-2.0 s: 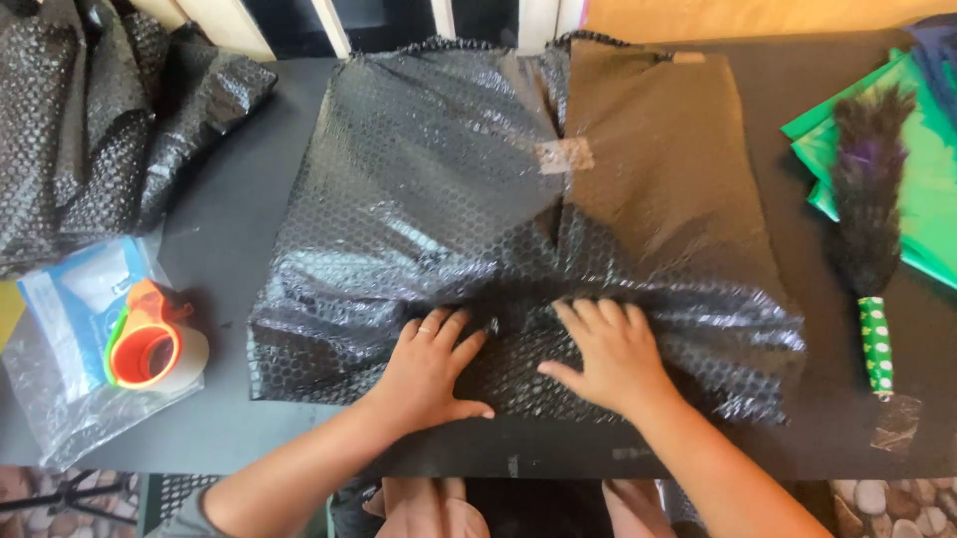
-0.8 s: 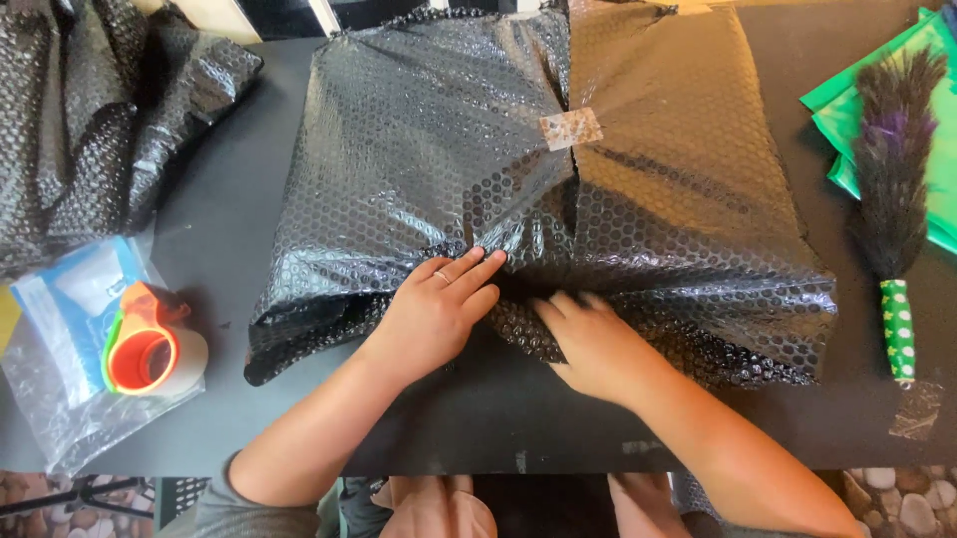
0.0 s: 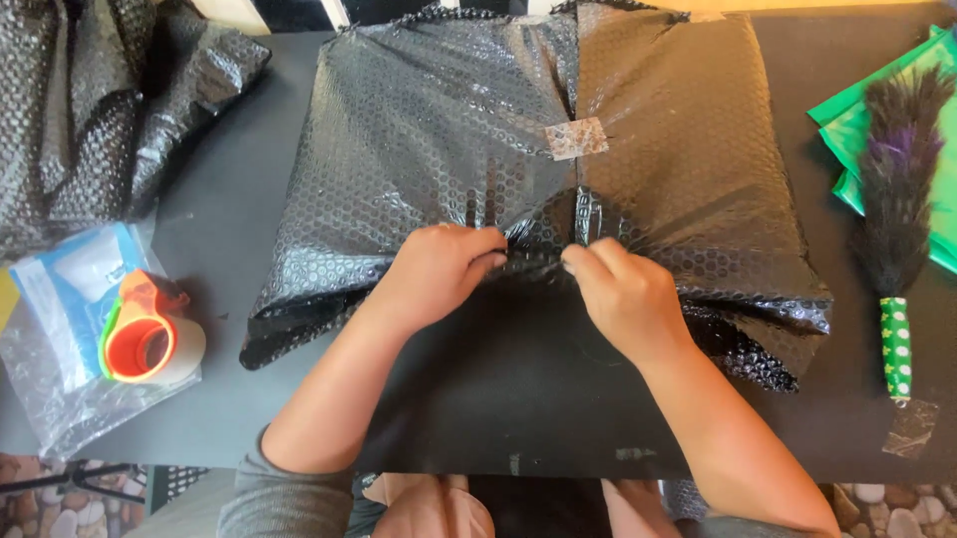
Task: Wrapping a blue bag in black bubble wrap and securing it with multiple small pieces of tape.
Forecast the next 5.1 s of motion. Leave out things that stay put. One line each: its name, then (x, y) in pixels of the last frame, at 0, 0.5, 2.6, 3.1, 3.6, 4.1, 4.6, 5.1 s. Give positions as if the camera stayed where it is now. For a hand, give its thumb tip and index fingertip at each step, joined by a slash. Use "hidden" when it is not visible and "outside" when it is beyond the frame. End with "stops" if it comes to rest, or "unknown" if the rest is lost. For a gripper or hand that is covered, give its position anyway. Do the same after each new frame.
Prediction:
black bubble-wrapped package: (541, 179) (537, 178) (401, 213) (542, 167) (546, 158) stops
small clear tape piece: hidden hidden outside (532, 274) (548, 230) (534, 210) (542, 221) (535, 218)
left hand: (500, 258)/(496, 256) (503, 239)/(497, 226) outside (515, 274)/(518, 266) (538, 226)/(537, 202) (518, 202)/(501, 154) (537, 248)/(535, 216) (488, 288)/(512, 211)
right hand: (578, 262)/(571, 260) (496, 324)/(508, 265) (526, 305)/(513, 238) (595, 250)/(567, 205) (581, 240)/(570, 201) (551, 221)/(555, 206) (547, 228)/(552, 204) (542, 295)/(549, 200)

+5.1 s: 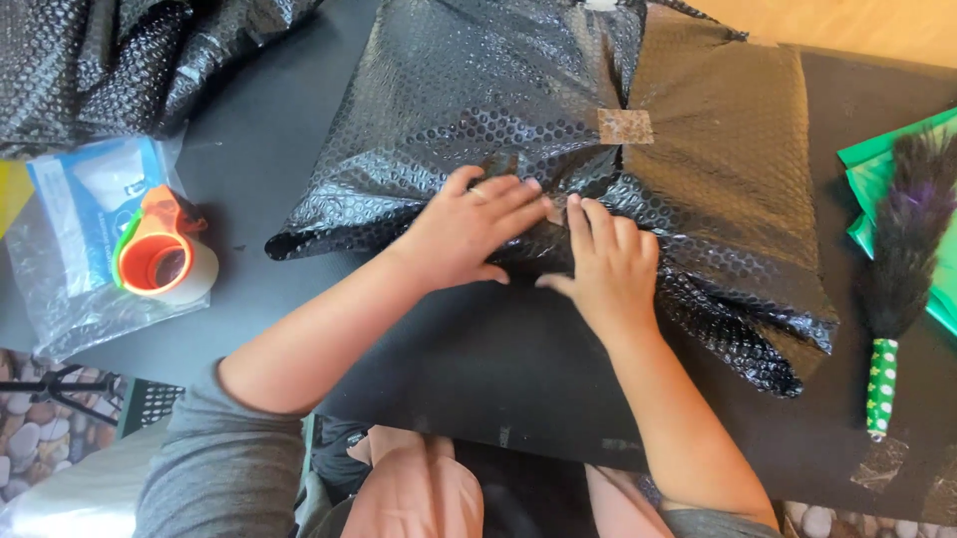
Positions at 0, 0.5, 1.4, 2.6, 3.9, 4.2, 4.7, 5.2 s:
black bubble-wrapped package: (576, 157) (579, 134) (618, 142) (636, 127) (628, 131) (650, 118) (637, 133) (625, 147)
small clear tape piece: (556, 214) (581, 203) (626, 183) (633, 201) (610, 198) (638, 209) stops
left hand: (497, 275)/(535, 203) (244, 369)/(216, 329) (365, 236)/(358, 251) (609, 202)/(617, 194) (603, 199)/(614, 189) (554, 221)/(561, 196) (369, 295)/(360, 281) (373, 293)/(382, 278)
right hand: (547, 290)/(573, 199) (571, 286)/(615, 193) (646, 191)/(644, 187) (649, 217)/(649, 208) (567, 281)/(607, 200) (661, 263)/(707, 188) (469, 305)/(462, 239) (466, 305)/(459, 293)

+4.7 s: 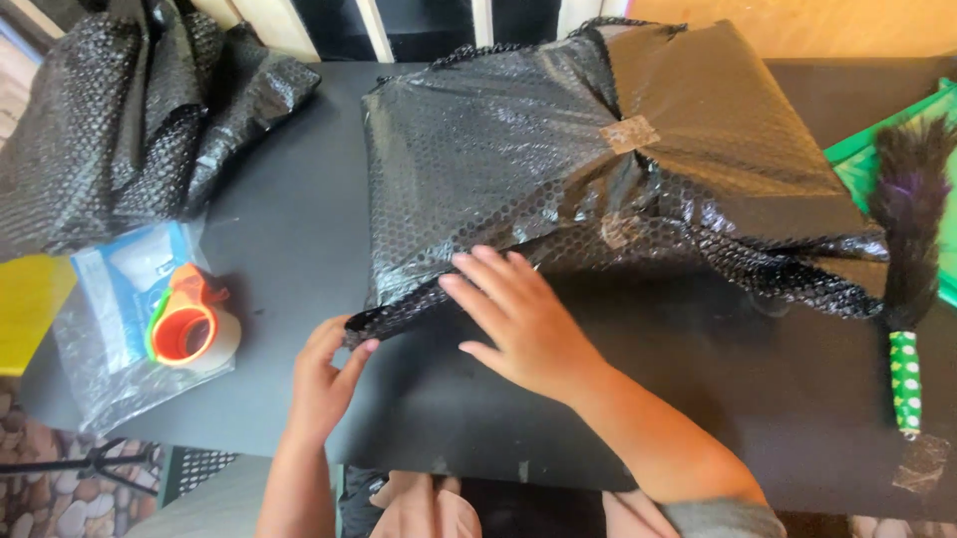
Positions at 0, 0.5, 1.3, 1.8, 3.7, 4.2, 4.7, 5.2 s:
black bubble-wrapped package: (598, 164) (593, 177) (581, 171) (580, 162) hidden hidden (541, 172) (565, 143)
small clear tape piece: hidden hidden hidden hidden hidden outside (406, 323) (415, 266)
left hand: (373, 341)/(364, 328) (378, 339)/(385, 323) (427, 311)/(417, 303) (411, 271)/(397, 270) outside outside (375, 336)/(366, 326) (404, 265)/(392, 243)
right hand: (466, 340)/(448, 279) (467, 341)/(458, 330) (425, 293)/(431, 287) (418, 284)/(421, 257) unknown

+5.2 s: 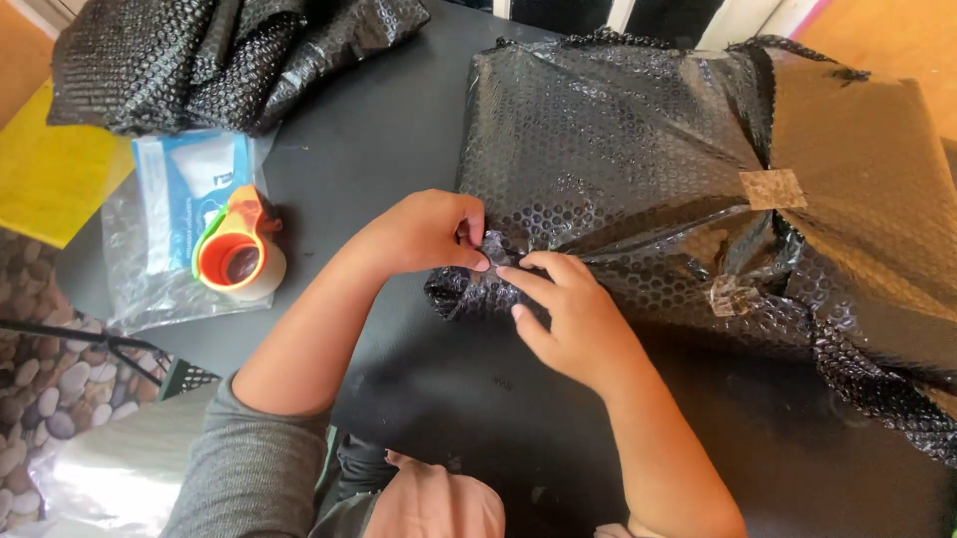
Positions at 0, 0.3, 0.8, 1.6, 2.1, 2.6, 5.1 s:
black bubble-wrapped package: (718, 202) (717, 192) (719, 195) (658, 217) (672, 234) (686, 234) hidden
small clear tape piece: (490, 272) (486, 263) (461, 211) (417, 124) stops
left hand: (481, 270)/(474, 243) (480, 259)/(461, 219) (490, 296)/(495, 239) (549, 348)/(606, 287) (653, 448)/(685, 463) (659, 471)/(654, 469) outside
right hand: (520, 311)/(502, 275) (481, 327)/(495, 269) (478, 386)/(484, 270) (711, 523)/(707, 459) outside/(781, 537) (722, 502)/(728, 471) unknown

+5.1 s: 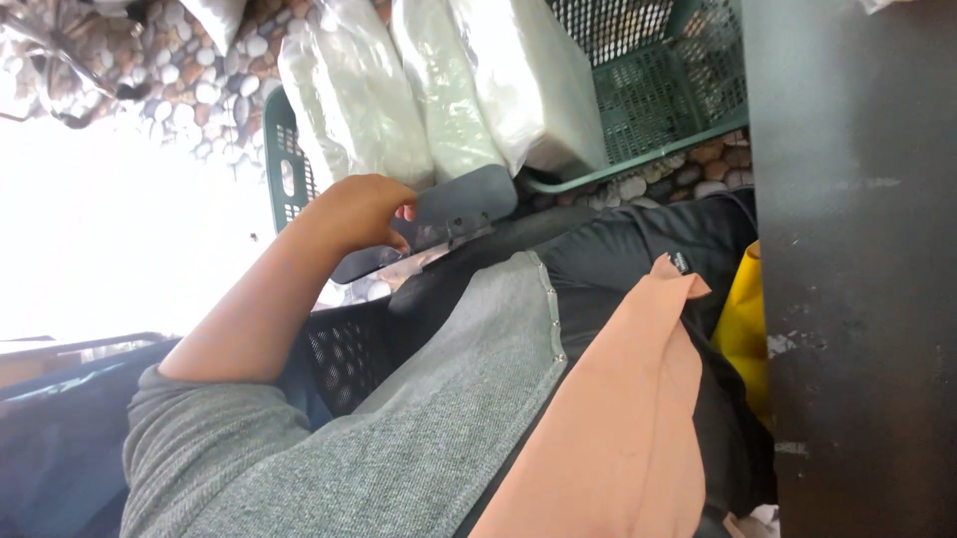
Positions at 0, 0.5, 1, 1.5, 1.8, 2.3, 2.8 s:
small clear tape piece: (410, 239) (407, 250) (708, 307) outside outside outside outside
left hand: (399, 250)/(406, 221) (392, 256)/(393, 256) (692, 285)/(715, 282) outside outside outside outside

